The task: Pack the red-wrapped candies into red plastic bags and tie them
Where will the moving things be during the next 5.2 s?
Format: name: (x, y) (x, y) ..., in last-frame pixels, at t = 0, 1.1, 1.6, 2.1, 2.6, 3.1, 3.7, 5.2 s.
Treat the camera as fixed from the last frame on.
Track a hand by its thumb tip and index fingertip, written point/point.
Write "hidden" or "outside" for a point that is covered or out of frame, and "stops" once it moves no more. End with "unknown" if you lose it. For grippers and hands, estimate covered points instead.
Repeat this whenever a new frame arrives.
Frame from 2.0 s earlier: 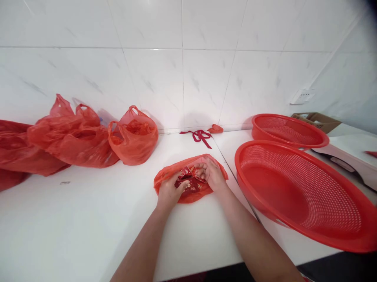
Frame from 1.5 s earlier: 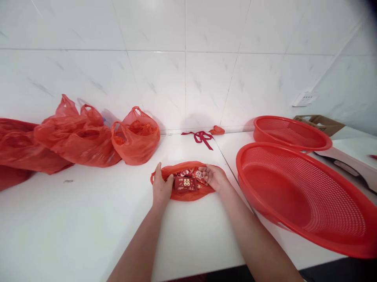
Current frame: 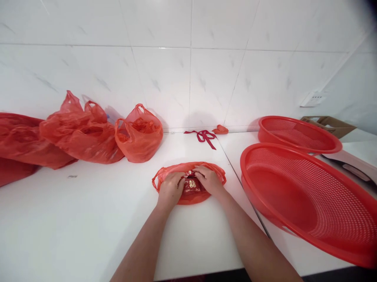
dark red candy packet with gold print: (191, 185) (183, 176) (180, 173) (185, 176) (190, 182) (191, 183) (190, 186) (190, 186)
small orange-red wrapped candy: hidden hidden hidden hidden (201, 171) (195, 171) (191, 174) (188, 177)
left hand: (183, 179)/(187, 176) (181, 179)/(180, 176) (176, 176)/(176, 172) (180, 177)/(181, 172) (184, 178)/(186, 173) (195, 186)/(194, 179) (187, 179)/(190, 181) (188, 181)/(187, 185)
right hand: (197, 173)/(191, 170) (203, 170)/(198, 166) (200, 186)/(205, 181) (206, 177)/(205, 178) (203, 167)/(202, 170) (194, 172)/(193, 175) (191, 177)/(193, 177) (192, 177)/(193, 180)

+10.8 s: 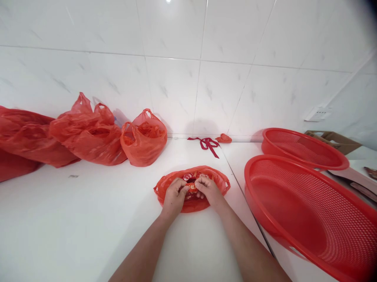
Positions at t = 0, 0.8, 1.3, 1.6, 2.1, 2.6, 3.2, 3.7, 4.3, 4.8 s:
red plastic bag of candies: (192, 189) (192, 189) (192, 189) (192, 189) (192, 189) (191, 191) (193, 191) (189, 192) (190, 202) (187, 203)
dark red candy packet with gold print: (192, 196) (192, 196) (194, 190) (186, 180) (180, 177) (190, 191) (190, 191) hidden hidden hidden
small orange-red wrapped candy: (192, 187) (192, 186) (202, 178) (201, 178) hidden hidden hidden hidden hidden hidden
left hand: (186, 186)/(186, 192) (187, 186)/(187, 192) (191, 198)/(191, 184) (184, 186)/(184, 181) (180, 182)/(175, 175) (183, 184)/(180, 175) (158, 195)/(154, 180) (146, 158)/(140, 149) (144, 161)/(141, 138) unknown
right hand: (195, 183)/(197, 187) (196, 186)/(201, 191) (208, 178)/(209, 183) (206, 179)/(204, 179) (193, 190)/(191, 185) (208, 177)/(207, 175) (217, 181)/(223, 173) (228, 162)/(230, 170) (238, 158)/(236, 151) (207, 193)/(207, 170)

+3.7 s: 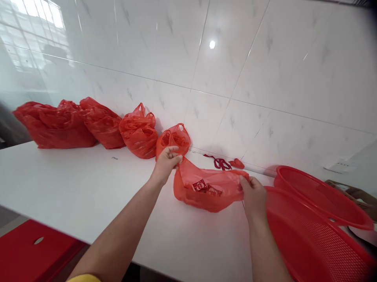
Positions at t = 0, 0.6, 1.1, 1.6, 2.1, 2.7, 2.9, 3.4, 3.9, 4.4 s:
red plastic bag of candies: (208, 188) (205, 198) (201, 201) (200, 192) (199, 197) (199, 202) stops
left hand: (184, 155)/(179, 149) (187, 155)/(186, 142) unknown
right hand: (240, 177)/(241, 185) (250, 174)/(249, 170) (219, 197)/(221, 181) (220, 177)/(217, 175) (216, 177)/(205, 182) (203, 180)/(204, 190) (204, 181)/(205, 189) (212, 179)/(205, 186) (201, 188)/(202, 179) (208, 189)/(203, 183)

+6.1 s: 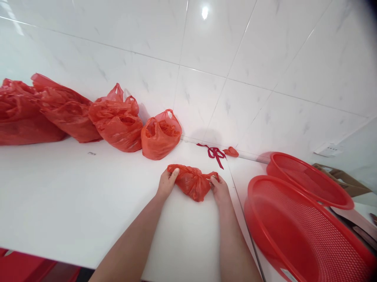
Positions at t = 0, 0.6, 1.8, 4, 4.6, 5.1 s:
red plastic bag of candies: (193, 183) (194, 186) (193, 189) (58, 178) stops
red plastic bag stuffed with bags: (161, 136) (161, 136) (161, 136) (161, 136) (164, 137) (187, 154)
left hand: (177, 169)/(179, 171) (188, 177)/(190, 175) (194, 186)/(192, 170) (110, 158)/(86, 153) (154, 146)/(151, 144) (169, 169)/(171, 166)
right hand: (213, 176)/(213, 173) (205, 178)/(203, 175) (203, 178)/(200, 179) (206, 176)/(203, 174) (206, 176)/(203, 174) (195, 178)/(195, 168)

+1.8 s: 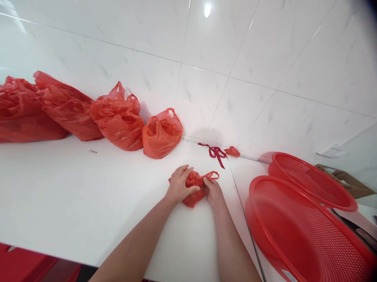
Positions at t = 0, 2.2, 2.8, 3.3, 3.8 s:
red plastic bag of candies: (194, 189) (60, 175) stops
red plastic bag stuffed with bags: (162, 136) (162, 136) (165, 136) (188, 153) (198, 169)
left hand: (195, 186)/(193, 169) (111, 156)/(87, 151) (155, 145)/(152, 143) (170, 168)/(172, 165) (178, 175)/(179, 169)
right hand: (204, 177)/(201, 179) (207, 175)/(204, 174) (207, 175)/(204, 174) (196, 177)/(197, 167) (206, 175)/(213, 164)

